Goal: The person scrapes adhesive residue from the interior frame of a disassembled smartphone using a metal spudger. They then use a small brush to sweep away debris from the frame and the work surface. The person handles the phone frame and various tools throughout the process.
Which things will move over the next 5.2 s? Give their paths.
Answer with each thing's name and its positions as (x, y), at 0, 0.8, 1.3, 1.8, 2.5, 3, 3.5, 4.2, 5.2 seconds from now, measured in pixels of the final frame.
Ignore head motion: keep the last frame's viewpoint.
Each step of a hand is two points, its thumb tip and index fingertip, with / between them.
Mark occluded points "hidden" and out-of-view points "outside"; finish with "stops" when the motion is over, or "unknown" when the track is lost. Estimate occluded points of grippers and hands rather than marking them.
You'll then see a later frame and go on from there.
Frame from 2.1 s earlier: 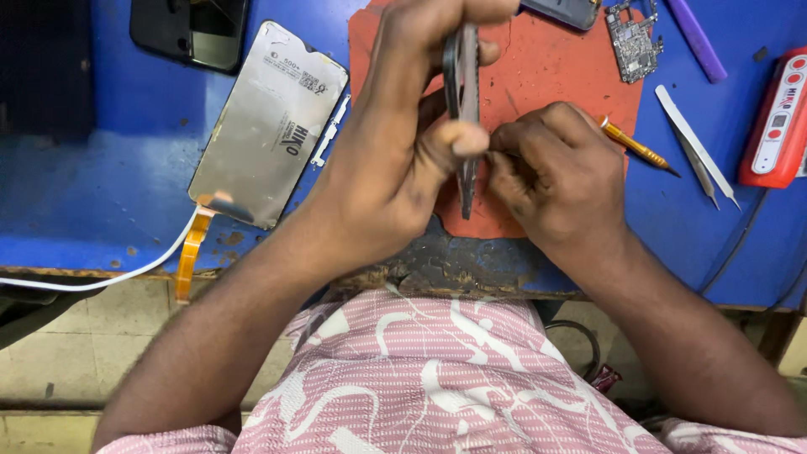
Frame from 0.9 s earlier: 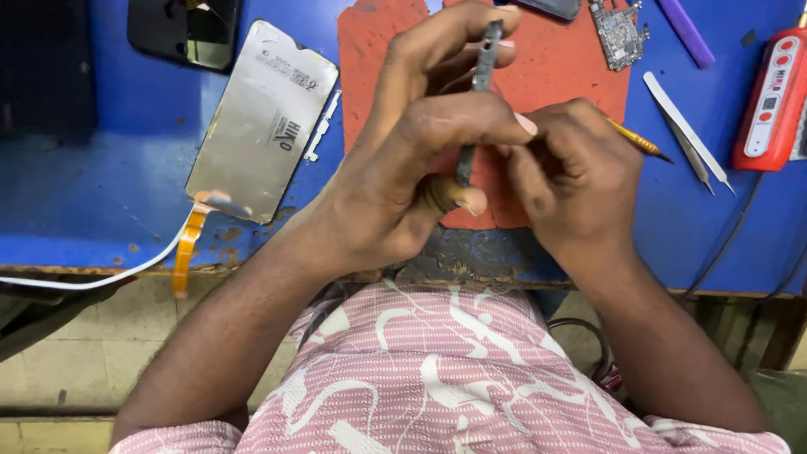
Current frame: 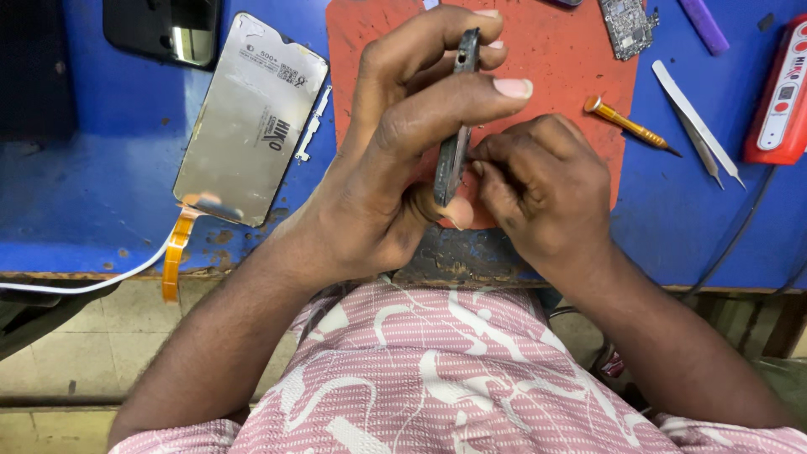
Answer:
smartphone inner frame: (456, 124) (447, 129) (454, 151) (486, 167) (455, 183) (463, 195) (461, 198) (468, 151) (469, 149)
small thin metal spudger blade: (468, 159) (470, 171) hidden hidden (483, 140) hidden hidden hidden hidden
left hand: (476, 179)/(475, 120) (470, 224)/(466, 136) (488, 230)/(484, 156) (493, 242)/(504, 233) (449, 288)/(457, 284) (453, 301)/(444, 308) (449, 298)/(440, 304) (450, 259)/(459, 254) (446, 256)/(453, 248)
right hand: (482, 169)/(484, 151) (484, 181)/(488, 165) (482, 187)/(483, 170) (535, 115)/(529, 116) (497, 145)/(501, 132) (499, 173)/(498, 163) (497, 170)/(499, 163) (504, 111)/(509, 107) (486, 169)/(485, 159)

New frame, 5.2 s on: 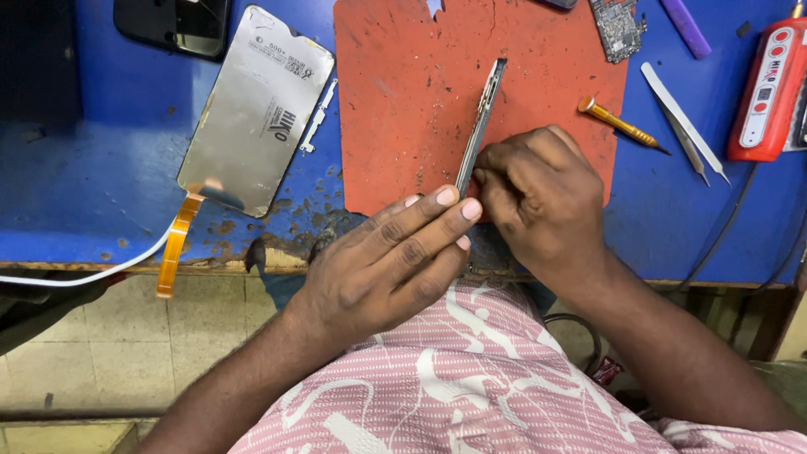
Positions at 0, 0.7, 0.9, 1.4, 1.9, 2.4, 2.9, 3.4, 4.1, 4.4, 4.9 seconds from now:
smartphone inner frame: (472, 151) (486, 120) (484, 122) (481, 122) (484, 117) (482, 113) (479, 113) (480, 116) (478, 116) (479, 117) (472, 136)
left hand: (449, 255)/(456, 247) (456, 223)/(478, 190) (455, 217)/(475, 191) (448, 222)/(479, 180) (447, 219)/(476, 179) (446, 220)/(474, 178) (447, 218)/(471, 177) (449, 214)/(472, 178) (448, 215)/(475, 177) (446, 216)/(473, 178) (416, 211)/(425, 195)
right hand: (487, 172)/(487, 162) (493, 165)/(498, 150) (496, 154)/(501, 145) (486, 181)/(486, 165) (482, 198)/(485, 188) (483, 212)/(479, 199) (475, 219)/(474, 206) (478, 228)/(475, 211) (477, 228)/(476, 214) (475, 227)/(476, 217) (539, 200)/(534, 192)

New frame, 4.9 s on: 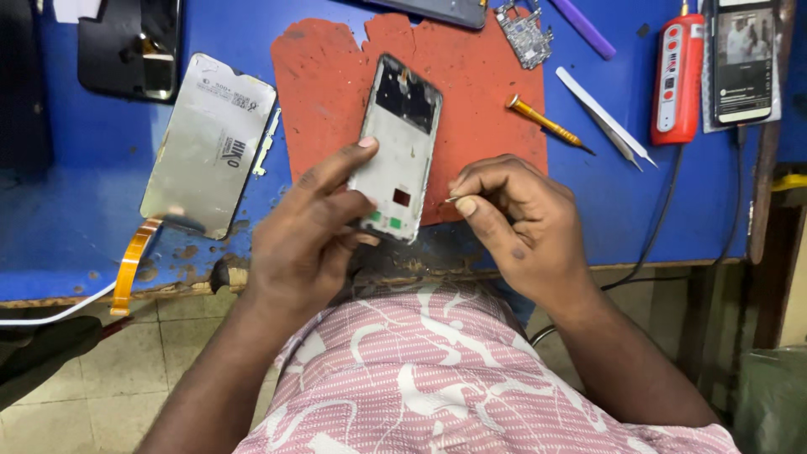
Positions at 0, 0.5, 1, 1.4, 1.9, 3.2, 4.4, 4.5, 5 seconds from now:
smartphone inner frame: (397, 149) (435, 158) (431, 163) (413, 176) (419, 172) (406, 182) stops
small thin metal spudger blade: (451, 199) (463, 241) (434, 262) (486, 189) (541, 133) hidden hidden (543, 179) (543, 179)
purple brush: (580, 23) (580, 23) (580, 23) (580, 23) (580, 23) (419, 155) (530, 166) (531, 194) (549, 203)
left hand: (357, 221)/(360, 205) (368, 238)/(343, 102) (401, 212)/(356, 113) (378, 222)/(355, 118) (349, 205)/(333, 144) (373, 237)/(370, 210) (375, 227)/(365, 162) (375, 229)/(360, 159) (375, 233)/(362, 153)
right hand: (466, 200)/(462, 193) (476, 238)/(470, 227) (451, 261)/(444, 251) (493, 195)/(492, 176) (546, 148)/(553, 138) (433, 166)/(437, 152) (547, 181)/(552, 165) (544, 208)/(551, 192) (568, 213)/(579, 206)

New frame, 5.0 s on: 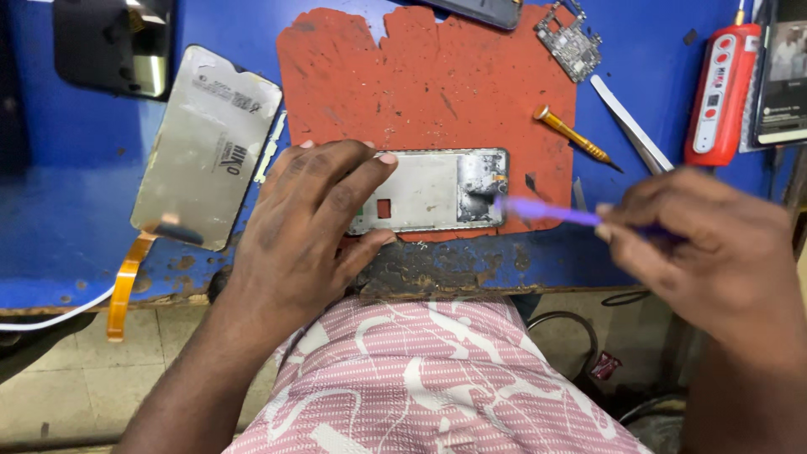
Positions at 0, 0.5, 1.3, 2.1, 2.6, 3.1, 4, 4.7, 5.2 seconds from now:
smartphone inner frame: (429, 190) (428, 188) (417, 188) (413, 197) (378, 192) (357, 219) (352, 245) (362, 243) (366, 241)
small thin metal spudger blade: (579, 193) (579, 193) (579, 193) (577, 193) (576, 193) (578, 202) (579, 214) (544, 200) (451, 186)
purple brush: (588, 219) (542, 230) (416, 232) (578, 130) (592, 116) stops
left hand: (393, 240)/(385, 157) (391, 238)/(381, 144) (377, 242)/(371, 143) (383, 245)/(360, 140) (379, 243)/(281, 141) (279, 143)/(365, 84) (273, 154)/(386, 113) (293, 154)/(393, 117) (295, 160)/(390, 130)
right hand: (606, 229)/(619, 222) (550, 241)/(560, 231) (447, 247)/(460, 235) (615, 154)/(621, 141) (582, 205)/(599, 189) (575, 222)/(588, 200) (589, 230)/(605, 214) (575, 193)/(602, 191) (453, 197)/(467, 177)

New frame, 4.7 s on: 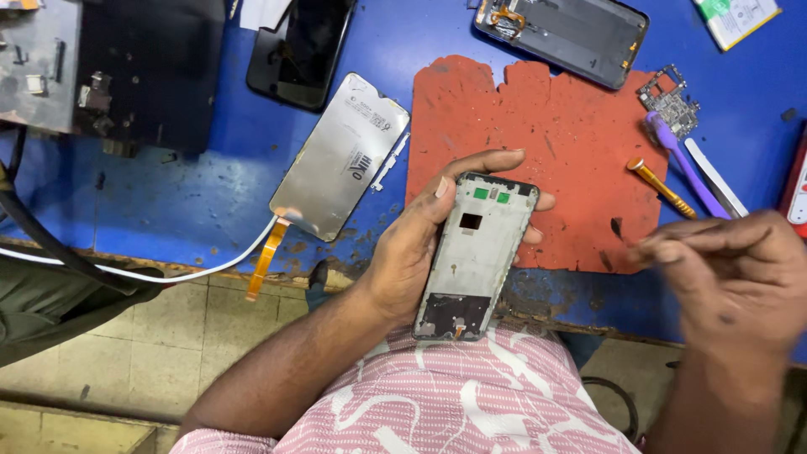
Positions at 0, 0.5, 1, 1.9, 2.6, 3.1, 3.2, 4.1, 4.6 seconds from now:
smartphone inner frame: (475, 257) (480, 256) (493, 298) (491, 160) (472, 164) (529, 215) (531, 213) (517, 214) (516, 213)
small thin metal spudger blade: (637, 248) (557, 221) (559, 219) (561, 216) (552, 190) (617, 191) (609, 188) (547, 159) (548, 164)
left hand: (442, 174)/(516, 155) (440, 179)/(513, 166) (472, 214)/(528, 209) (495, 242)/(501, 137) (493, 243)/(472, 115) (480, 305)/(455, 155) (486, 306)/(462, 173) (510, 288)/(482, 217) (509, 285)/(481, 218)
right hand: (669, 247)/(696, 249) (556, 232)/(573, 216) (572, 256)/(574, 246) (573, 219)/(574, 204) (564, 201)/(567, 185) (621, 198)/(627, 189) (610, 181)/(617, 176) (561, 169)/(563, 158) (553, 170)/(553, 159)

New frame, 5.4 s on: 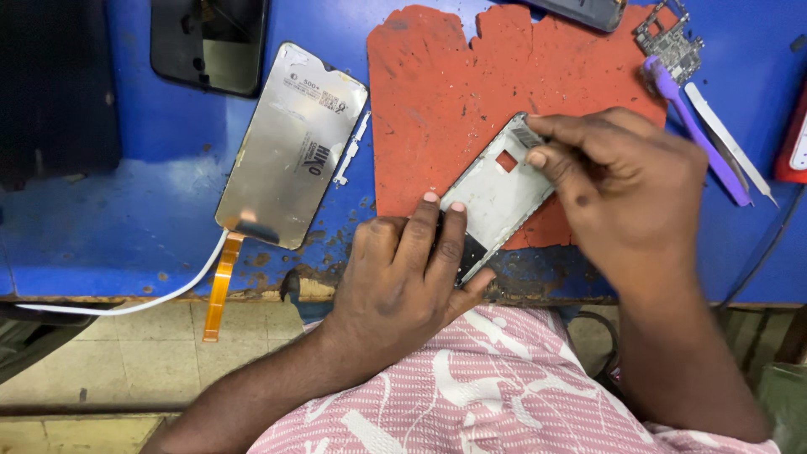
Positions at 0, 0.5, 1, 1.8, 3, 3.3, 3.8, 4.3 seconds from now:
smartphone inner frame: (492, 198) (488, 195) (486, 192) (487, 193) (488, 191) (486, 194) (489, 193) (481, 184)
small thin metal spudger blade: (526, 136) (513, 135) (504, 143) (491, 161) (548, 145) (556, 150) (569, 159) (571, 155)
left hand: (485, 280)/(450, 211) (487, 278)/(452, 209) (483, 269)/(449, 204) (485, 273)/(449, 204) (480, 271)/(447, 203) (480, 271)/(449, 203) (477, 271)/(445, 205) (473, 269)/(438, 199)
right hand: (537, 146)/(534, 121) (523, 142)/(524, 124) (523, 150)/(514, 136) (511, 163)/(509, 155) (540, 152)/(557, 145) (478, 152)/(488, 146) (642, 96)/(644, 90) (613, 174)/(611, 163)

